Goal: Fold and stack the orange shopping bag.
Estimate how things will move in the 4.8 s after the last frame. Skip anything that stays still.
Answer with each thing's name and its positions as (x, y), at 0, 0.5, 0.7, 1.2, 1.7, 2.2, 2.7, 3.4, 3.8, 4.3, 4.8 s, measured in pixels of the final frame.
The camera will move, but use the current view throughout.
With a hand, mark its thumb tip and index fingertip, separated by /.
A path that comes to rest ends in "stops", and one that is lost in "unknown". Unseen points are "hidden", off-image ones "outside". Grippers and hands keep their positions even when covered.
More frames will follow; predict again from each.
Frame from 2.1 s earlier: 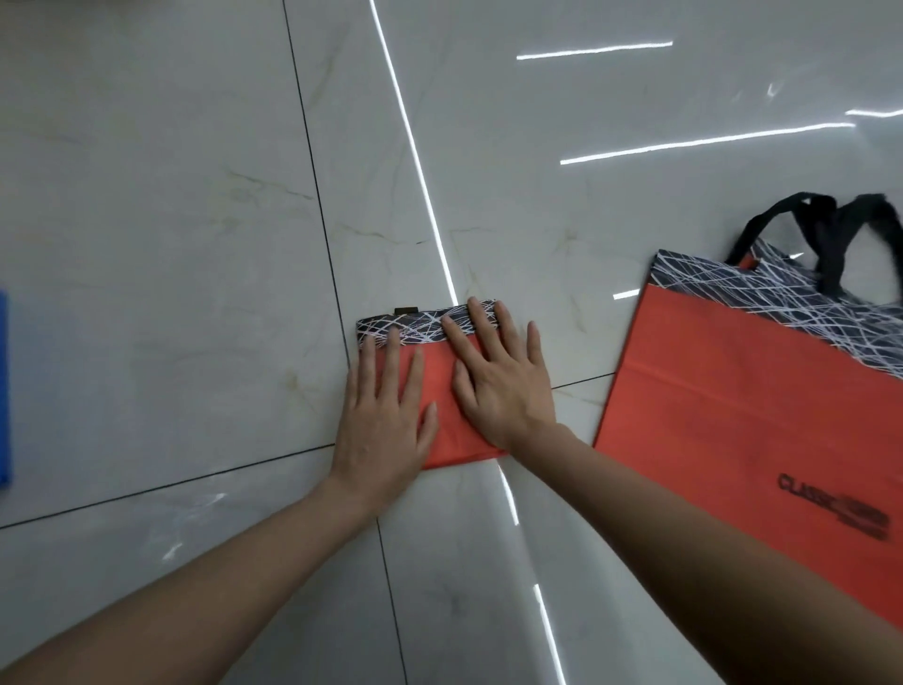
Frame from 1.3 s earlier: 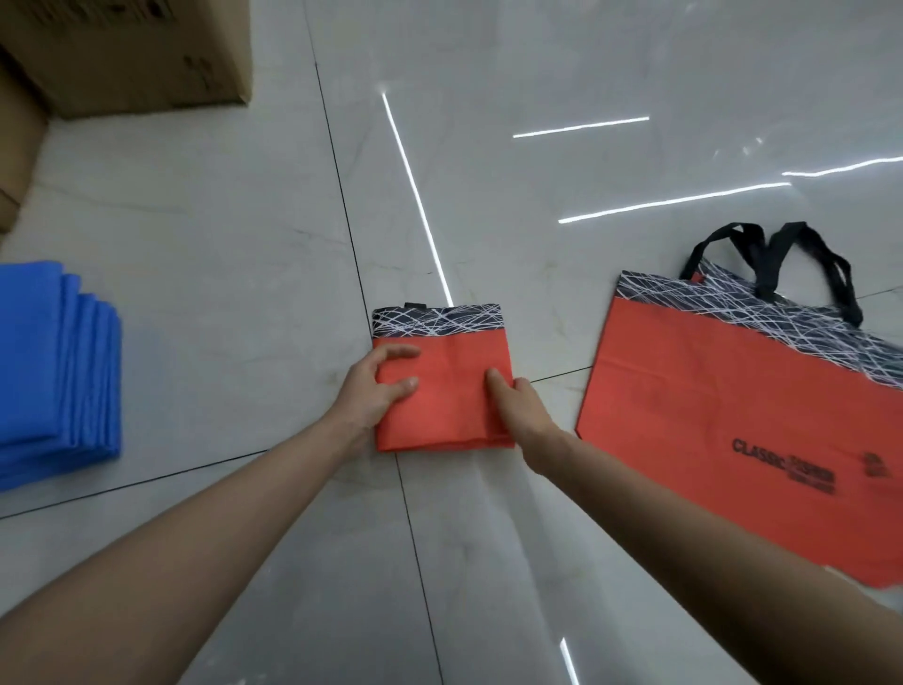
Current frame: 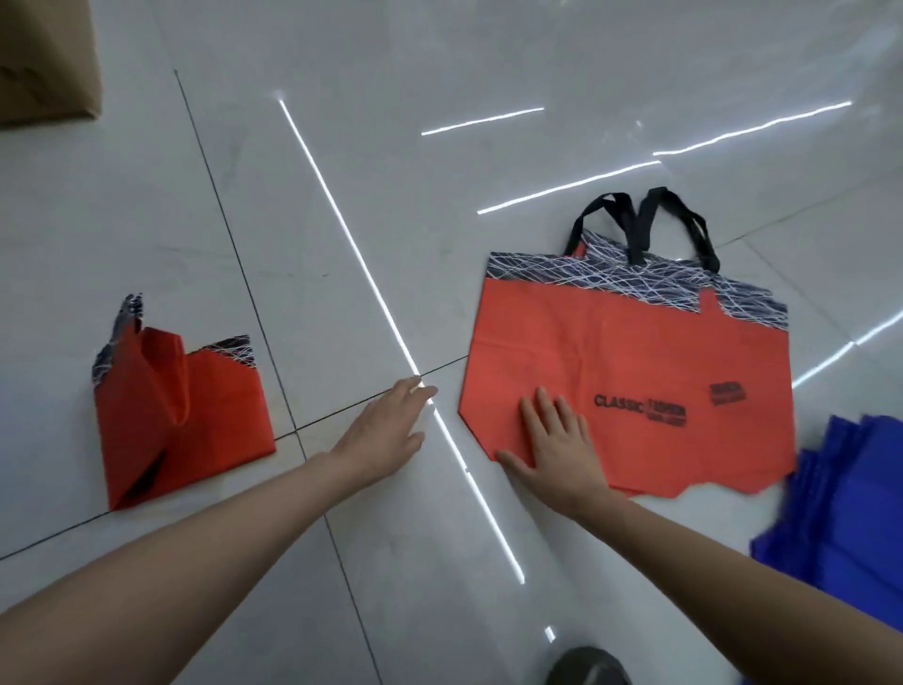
orange shopping bag with patterned trim: (586, 374) (503, 381) (459, 372) (445, 362) (454, 337) (443, 353) (434, 351) (414, 334) (427, 298) (420, 406) (423, 421)
left hand: (423, 427)/(433, 380) (394, 394)/(396, 382) (348, 391)/(357, 381) (305, 421)/(344, 393) (351, 350)/(349, 343) (348, 360)/(311, 350) (431, 394)/(440, 359) (395, 364)/(436, 322) (394, 345)/(430, 313) (417, 406)/(417, 384) (404, 402)/(378, 357)
right hand: (497, 443)/(527, 391) (467, 496)/(469, 422) (521, 482)/(507, 430) (573, 407)/(548, 380) (563, 345)/(560, 371) (542, 345)/(563, 368) (502, 359)/(521, 316) (533, 374)/(500, 348) (539, 348)/(513, 308) (446, 397)/(448, 370) (464, 328)/(492, 327)

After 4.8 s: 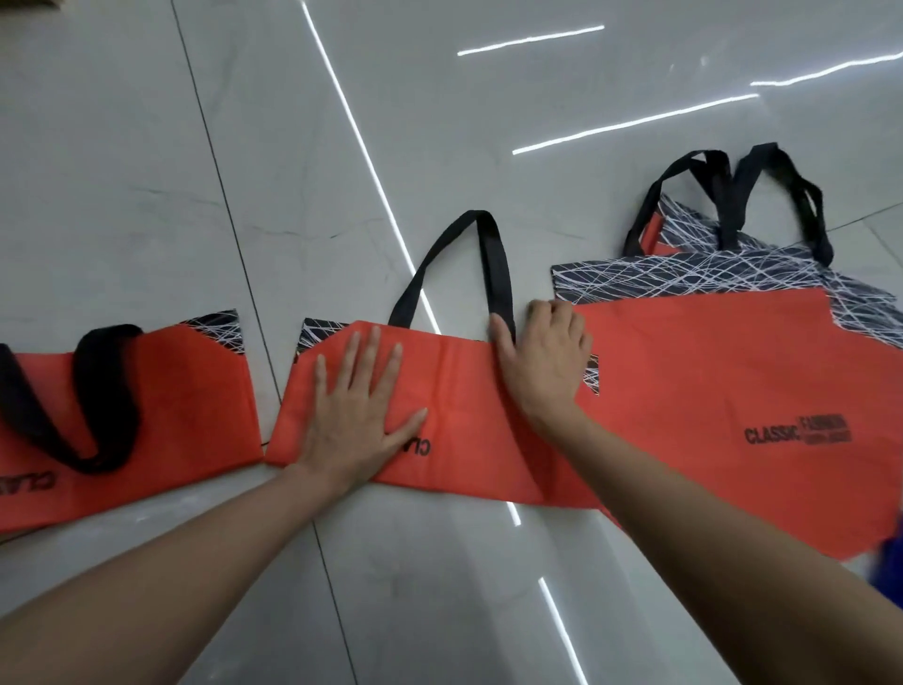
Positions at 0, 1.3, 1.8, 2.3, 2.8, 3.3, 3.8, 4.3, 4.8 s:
orange shopping bag with patterned trim: (440, 412) (437, 401) (456, 382) (512, 325) (481, 336) (464, 359) (441, 409) (432, 408) (419, 426)
left hand: (421, 407)/(392, 346) (337, 360)/(310, 365) (350, 394)/(348, 403) (426, 314)/(440, 322) (435, 325)/(422, 324) (413, 345)/(379, 341) (409, 349)/(384, 329) (399, 340)/(376, 313) (407, 399)/(378, 358)
right hand: (501, 318)/(535, 318) (443, 489)/(468, 416) (484, 446)/(493, 409) (562, 378)/(559, 420) (539, 379)/(541, 390) (470, 409)/(486, 366) (483, 339)/(485, 371) (476, 363)/(486, 347) (424, 408)/(428, 361)

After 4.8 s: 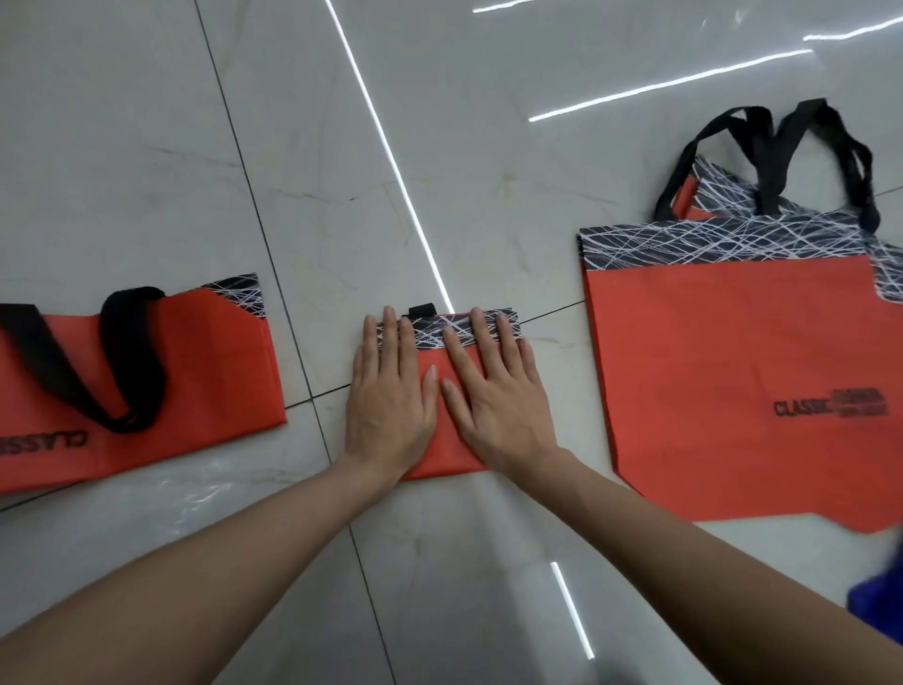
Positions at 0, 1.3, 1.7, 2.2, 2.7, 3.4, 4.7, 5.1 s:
orange shopping bag with patterned trim: (99, 384) (99, 384) (99, 384) (156, 365) (112, 370) (244, 337) (47, 569) outside
orange shopping bag with patterned trim: (440, 393) (436, 394) (185, 343) (210, 351) (172, 377) (367, 272) outside outside
left hand: (429, 366)/(399, 325) (399, 400)/(394, 376) (138, 379)/(94, 373) outside outside (215, 387)/(238, 370) outside outside
right hand: (446, 375)/(450, 328) (473, 390)/(476, 344) (305, 307)/(302, 290) (291, 326)/(291, 320) (257, 337)/(253, 325) (435, 280)/(425, 264) (51, 473)/(78, 462) outside

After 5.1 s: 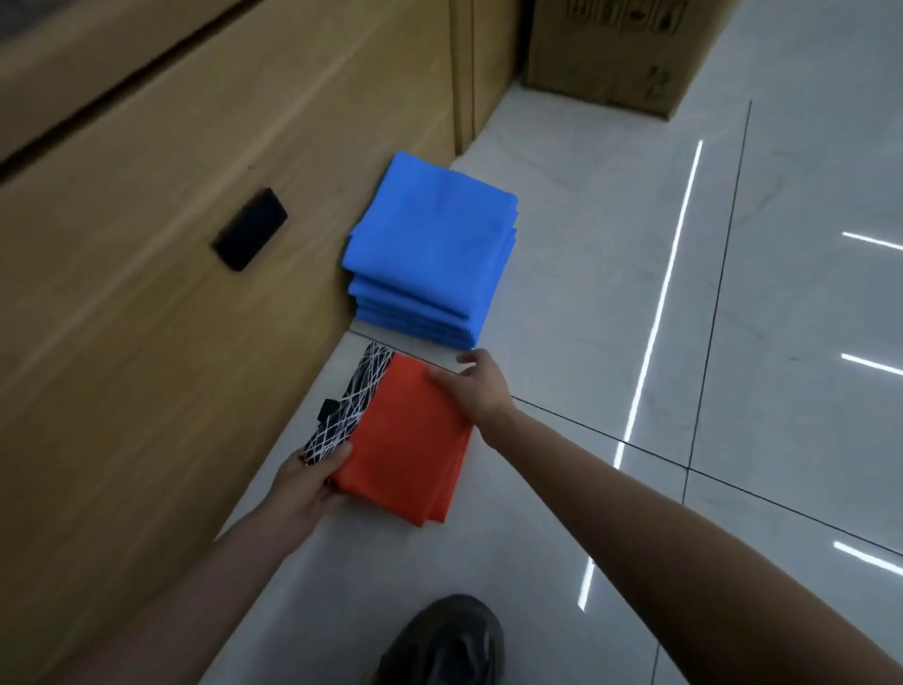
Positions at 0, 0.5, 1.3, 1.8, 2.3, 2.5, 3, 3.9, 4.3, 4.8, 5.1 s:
orange shopping bag with patterned trim: (406, 446) (390, 391) (392, 398) hidden hidden hidden hidden hidden hidden hidden hidden
orange shopping bag with patterned trim: (392, 432) (389, 377) (401, 380) hidden hidden hidden hidden hidden hidden hidden hidden
left hand: (352, 445)/(353, 436) (355, 379)/(327, 403) (594, 435)/(598, 430) (889, 566)/(887, 557) (825, 520)/(770, 486) (789, 489)/(772, 482) (698, 441)/(684, 447) (721, 408)/(690, 393) (802, 473)/(810, 425) (795, 472)/(797, 437) (792, 472)/(791, 432)
right hand: (425, 367)/(457, 357) (434, 365)/(439, 384) (637, 419)/(633, 420) outside (834, 608)/(849, 572) (799, 594)/(811, 547) outside outside outside (811, 493)/(816, 458) (900, 529)/outside

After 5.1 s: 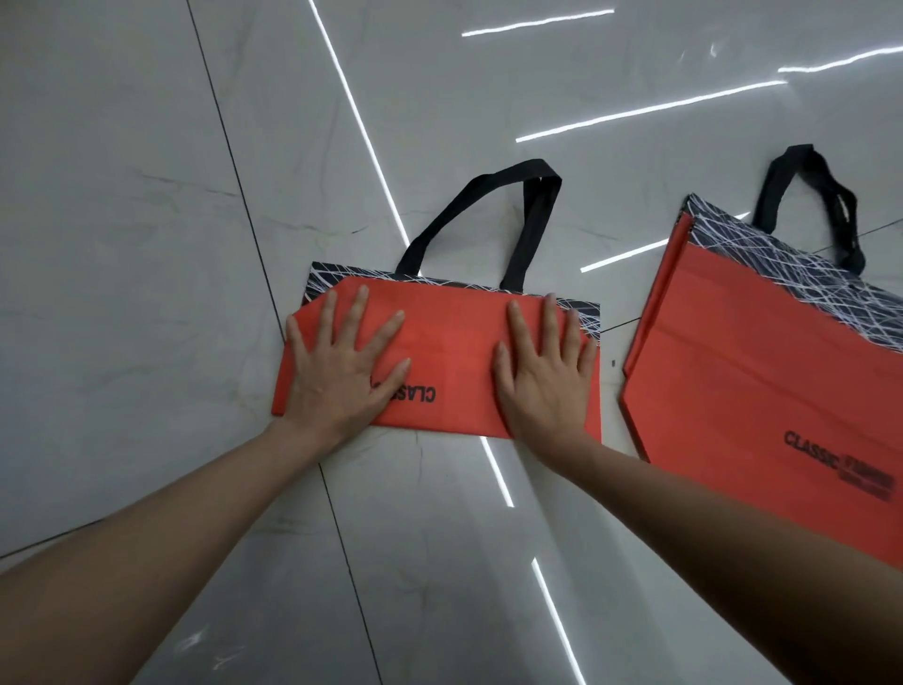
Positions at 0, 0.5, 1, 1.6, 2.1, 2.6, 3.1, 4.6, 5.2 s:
orange shopping bag with patterned trim: (443, 356) (439, 352) (442, 354) (435, 405) (438, 392) (491, 351) (450, 376) (408, 377) (406, 378)
left hand: (405, 359)/(395, 310) (396, 335)/(385, 287) (398, 336)/(384, 286) (350, 376)/(306, 384) (342, 404)/(350, 419) (391, 361)/(374, 384) (404, 361)/(378, 342) (407, 366)/(395, 317) (408, 403)/(391, 355)
right hand: (501, 343)/(516, 300) (512, 275)/(547, 258) (512, 192)/(499, 155) (492, 432)/(488, 380) (488, 431)/(475, 397) (527, 370)/(522, 390) (496, 378)/(527, 373) (425, 365)/(429, 321) (422, 403)/(431, 354)

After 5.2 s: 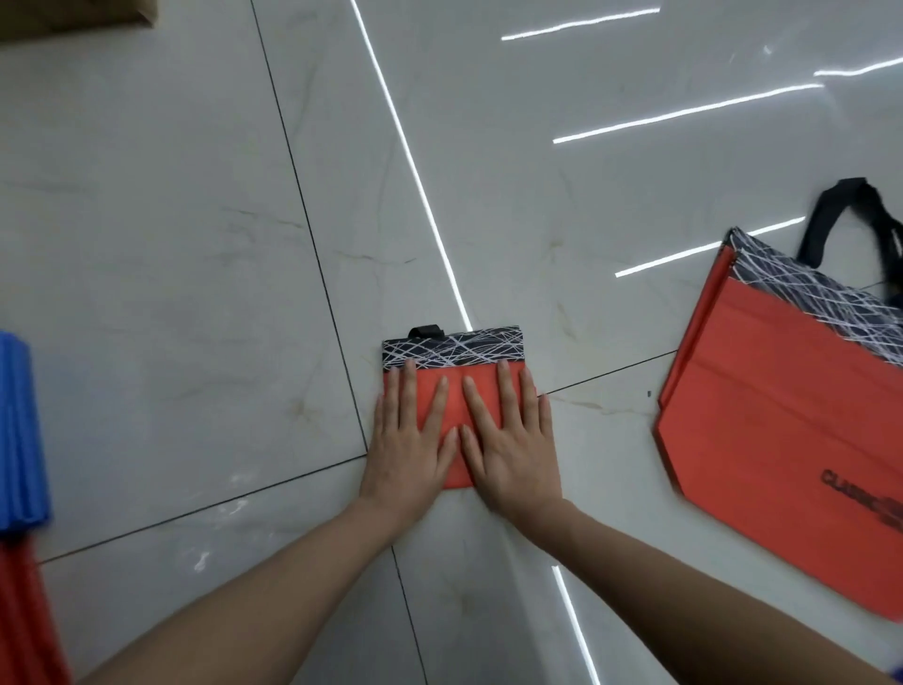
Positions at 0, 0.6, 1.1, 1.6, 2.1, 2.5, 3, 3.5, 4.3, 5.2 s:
orange shopping bag with patterned trim: (457, 407) (364, 325) (170, 495) (106, 539) (102, 535) (70, 543) (21, 528) stops
orange shopping bag with patterned trim: (797, 424) (797, 424) (797, 424) (797, 424) (797, 424) (797, 424) (797, 424) (797, 424) (598, 483) (530, 445)
left hand: (453, 424)/(438, 378) (273, 386)/(259, 335) outside outside outside outside (74, 613)/(105, 581) (487, 483)/(479, 426) (473, 462)/(444, 452) (383, 473)/(399, 453)
right hand: (466, 424)/(475, 378) (409, 353)/(431, 348) (18, 592)/(15, 585) outside/(36, 546) (12, 634)/(33, 606) outside (182, 551)/(172, 520) (661, 498)/(690, 453) (489, 614)/(486, 538) (651, 518)/(643, 527)

